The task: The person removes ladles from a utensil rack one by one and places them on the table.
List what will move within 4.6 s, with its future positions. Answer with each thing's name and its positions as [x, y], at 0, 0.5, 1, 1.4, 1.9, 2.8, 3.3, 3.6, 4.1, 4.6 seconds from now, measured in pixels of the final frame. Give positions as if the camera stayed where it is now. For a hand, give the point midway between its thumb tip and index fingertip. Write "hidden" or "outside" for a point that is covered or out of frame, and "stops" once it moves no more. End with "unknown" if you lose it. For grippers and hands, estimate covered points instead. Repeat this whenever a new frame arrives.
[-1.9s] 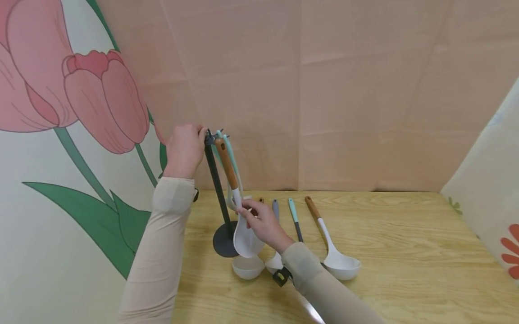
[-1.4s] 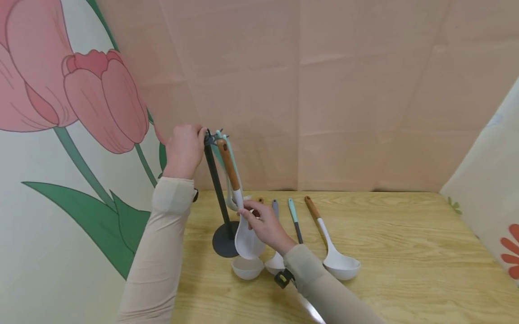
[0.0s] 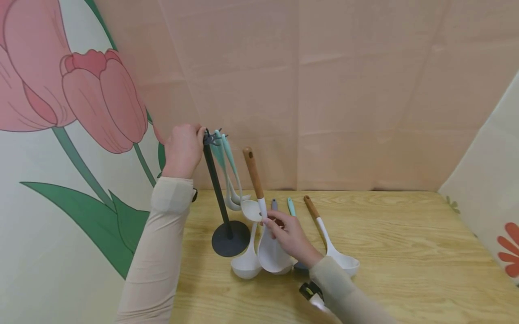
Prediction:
white ladle with wooden handle: [263, 207] [276, 209] [291, 211] [301, 210] [315, 210] [346, 209] [357, 209] [360, 208] [357, 214] [353, 225]
right hand: [273, 220] [285, 222] [299, 223] [309, 223] [324, 221] [356, 217] [366, 215] [370, 214] [367, 221] [363, 231]

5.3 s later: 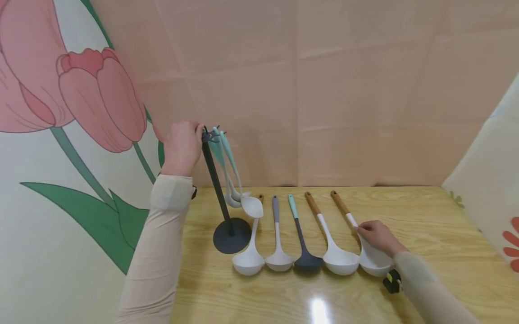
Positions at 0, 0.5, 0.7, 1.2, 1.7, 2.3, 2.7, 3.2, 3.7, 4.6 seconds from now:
right hand: [366, 230] [366, 230] [365, 231] [365, 233] [366, 227] [353, 217] [345, 218] [333, 220] [318, 219] [272, 214]

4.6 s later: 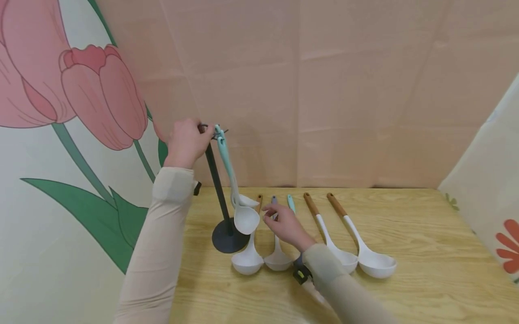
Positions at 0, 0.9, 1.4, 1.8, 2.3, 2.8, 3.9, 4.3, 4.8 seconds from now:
pale gray ladle with mint handle: [234, 184] [233, 189] [232, 191] [232, 193] [233, 195] [233, 195] [235, 196] stops
right hand: [272, 214] [248, 208] [242, 212] [242, 215] [243, 215] [243, 215] [242, 210] stops

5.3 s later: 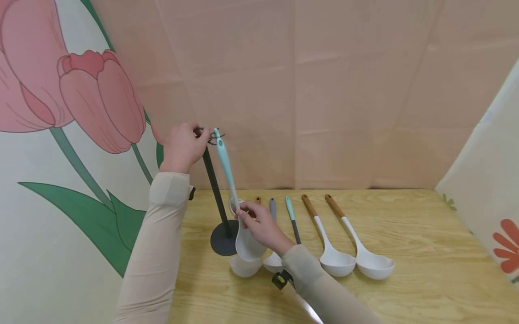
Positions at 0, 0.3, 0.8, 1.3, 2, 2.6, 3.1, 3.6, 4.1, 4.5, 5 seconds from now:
pale gray ladle with mint handle: [236, 198] [237, 198] [243, 200] [250, 205] [260, 208] [266, 212] [273, 213] [278, 214] [284, 217] [292, 217] [300, 213]
right hand: [245, 212] [247, 213] [252, 214] [259, 218] [269, 222] [276, 225] [282, 225] [287, 226] [294, 228] [301, 229] [310, 226]

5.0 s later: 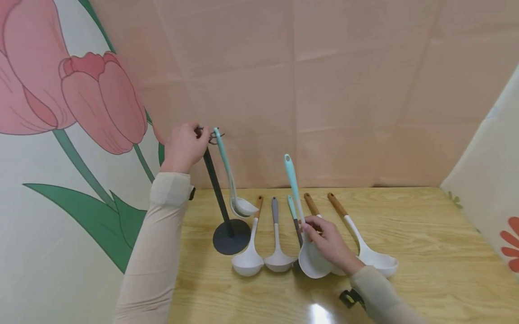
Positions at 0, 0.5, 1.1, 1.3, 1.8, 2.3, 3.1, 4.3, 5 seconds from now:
pale gray ladle with mint handle: [301, 212] [312, 212] [332, 209] [339, 209] [363, 208] [382, 209] [391, 220] [378, 233] [377, 231]
right hand: [311, 225] [322, 225] [341, 222] [349, 221] [374, 216] [394, 215] [405, 228] [391, 238] [387, 230]

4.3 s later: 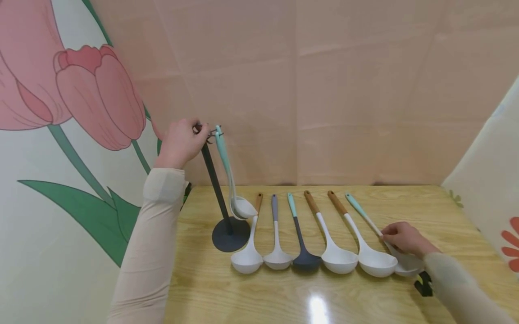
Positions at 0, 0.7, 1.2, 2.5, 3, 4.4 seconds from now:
small white ladle with mint handle: [231, 175] [231, 175] [231, 175] [231, 175] [231, 175] [246, 169]
gray serving spoon with mint handle: [230, 182] [230, 182] [230, 182] [230, 182] [230, 182] [245, 174]
right hand: [392, 237] [388, 229] [395, 235] [314, 215] [244, 210] [262, 204]

